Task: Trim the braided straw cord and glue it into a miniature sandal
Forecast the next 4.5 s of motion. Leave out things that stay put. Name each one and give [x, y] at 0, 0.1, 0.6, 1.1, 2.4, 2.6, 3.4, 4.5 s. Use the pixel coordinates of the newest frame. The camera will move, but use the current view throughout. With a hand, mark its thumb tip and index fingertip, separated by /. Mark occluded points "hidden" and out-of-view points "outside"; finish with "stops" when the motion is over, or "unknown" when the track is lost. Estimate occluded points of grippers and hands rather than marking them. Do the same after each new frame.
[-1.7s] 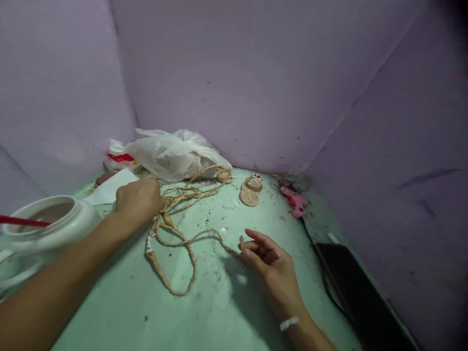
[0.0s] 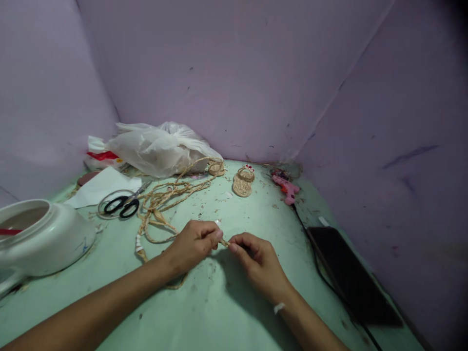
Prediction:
braided straw cord: [173, 235] [172, 235] [183, 242] [187, 246] [188, 235] [188, 235] [185, 239] [173, 221]
left hand: [224, 233]/[216, 251] [224, 233]/[217, 249] [228, 254]/[225, 265] [221, 259]/[229, 255] [227, 248]/[230, 259] [226, 247]/[229, 259] [223, 251]/[226, 257] [225, 238]/[232, 242]
right hand: [231, 246]/[226, 250] [233, 242]/[226, 244] [248, 266]/[246, 239] [239, 265]/[240, 243] [254, 256]/[249, 252] [253, 254]/[245, 249] [255, 255]/[245, 253] [250, 253]/[240, 246]

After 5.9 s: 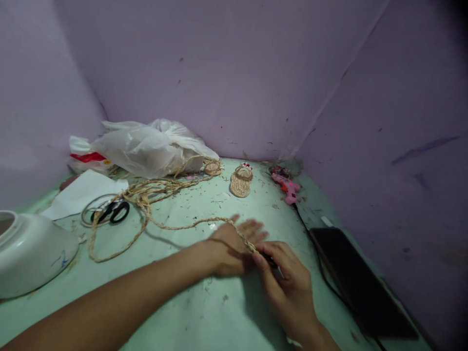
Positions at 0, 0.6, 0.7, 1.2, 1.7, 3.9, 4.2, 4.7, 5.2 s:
braided straw cord: [172, 227] [143, 247] [141, 250] [148, 249] [151, 250] [143, 244] [141, 248] [152, 247] [152, 247]
pink hot glue gun: [287, 187] [287, 187] [287, 187] [287, 187] [287, 187] [286, 184] [300, 165] [244, 212] [237, 222]
left hand: [255, 256]/[265, 243] [221, 251]/[228, 253] [222, 253]/[224, 259] [218, 253]/[223, 256] [217, 251]/[221, 259] [218, 248]/[220, 255] [216, 248]/[224, 239] [255, 240]/[261, 234] [253, 252]/[257, 245]
right hand: [257, 256]/[250, 251] [239, 263]/[231, 261] [236, 263]/[228, 261] [257, 261]/[251, 245] [279, 250]/[270, 242] [286, 185]/[287, 186] [291, 179]/[288, 176] [242, 246]/[245, 211] [248, 268]/[251, 218]

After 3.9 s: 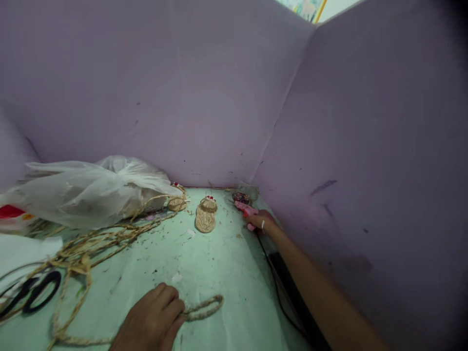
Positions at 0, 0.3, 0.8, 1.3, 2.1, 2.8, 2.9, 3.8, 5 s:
braided straw cord: [77, 340] [80, 343] [90, 337] stops
pink hot glue gun: [248, 213] [253, 202] [203, 268] [197, 279] [197, 280] hidden hidden [192, 274] hidden
long translucent glue stick: hidden hidden hidden hidden hidden [274, 176] [286, 179] [262, 258] [318, 294]
left hand: [181, 312]/[183, 319] [177, 315]/[186, 299] [212, 306]/[221, 289] [213, 316]/[220, 299] [213, 314]/[215, 307] unknown
right hand: [247, 214]/[249, 214] [247, 216]/[246, 211] [203, 309]/[204, 269] [210, 334]/[211, 271] [263, 230]/[265, 224] [282, 155]/[279, 153] [296, 150]/[296, 143] [252, 278]/[247, 282] [310, 292]/[316, 289]

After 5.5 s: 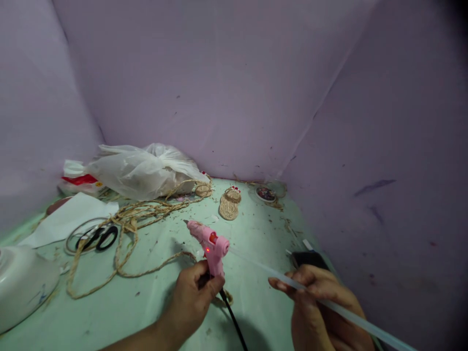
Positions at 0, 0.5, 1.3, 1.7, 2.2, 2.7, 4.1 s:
pink hot glue gun: [211, 245] [212, 246] [212, 252] [227, 260] [240, 266] [219, 264] [218, 266]
long translucent glue stick: [322, 300] [319, 301] [303, 280] [306, 301] [316, 306] [306, 301] [297, 287]
left hand: [224, 277]/[219, 283] [223, 278]/[219, 287] [222, 282]/[215, 297] [234, 302]/[222, 314] [240, 310]/[230, 312] [230, 281]/[231, 283] [226, 292]/[230, 292]
right hand: [305, 291]/[309, 293] [302, 292]/[305, 298] [282, 268]/[281, 278] [263, 274]/[258, 274] [263, 272]/[275, 277] [258, 274]/[261, 269] [271, 264]/[269, 287]

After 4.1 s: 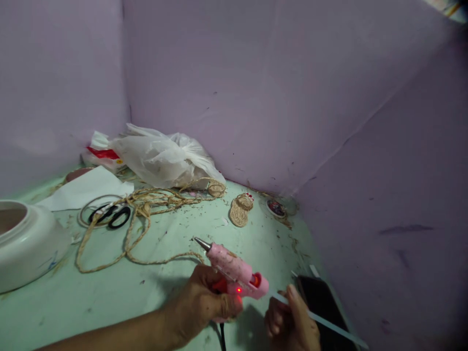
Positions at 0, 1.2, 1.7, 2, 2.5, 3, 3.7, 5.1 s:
pink hot glue gun: [234, 274] [243, 289] [242, 292] [233, 261] [245, 265] [258, 263] [264, 268] [260, 267]
long translucent glue stick: [316, 318] outside [279, 346] [282, 303] [305, 303] [301, 310] [317, 332] [324, 326]
left hand: [245, 307]/[243, 304] [248, 321]/[241, 331] [246, 325]/[234, 334] [240, 277]/[236, 288] [247, 279]/[252, 289] [236, 260]/[237, 246] [213, 241]/[214, 238] [211, 224]/[209, 224]
right hand: [289, 285]/[281, 309] [274, 341]/[274, 346] [267, 318]/outside unknown

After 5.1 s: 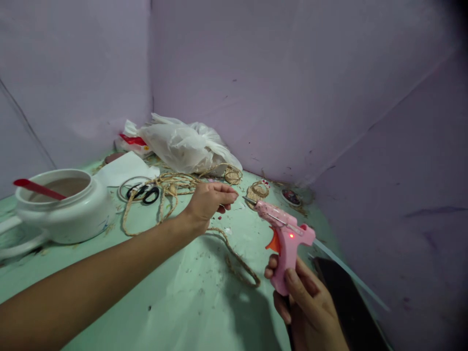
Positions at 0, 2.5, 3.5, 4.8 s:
pink hot glue gun: [286, 232] [301, 233] [318, 249] [276, 235]
long translucent glue stick: [351, 275] [404, 297] [385, 325] [352, 288]
white paper tissue: [126, 170] hidden [280, 260] [237, 202]
right hand: [284, 267]/[275, 253] [299, 262]/[290, 244] [280, 252]/[279, 251] [264, 246]/[260, 232]

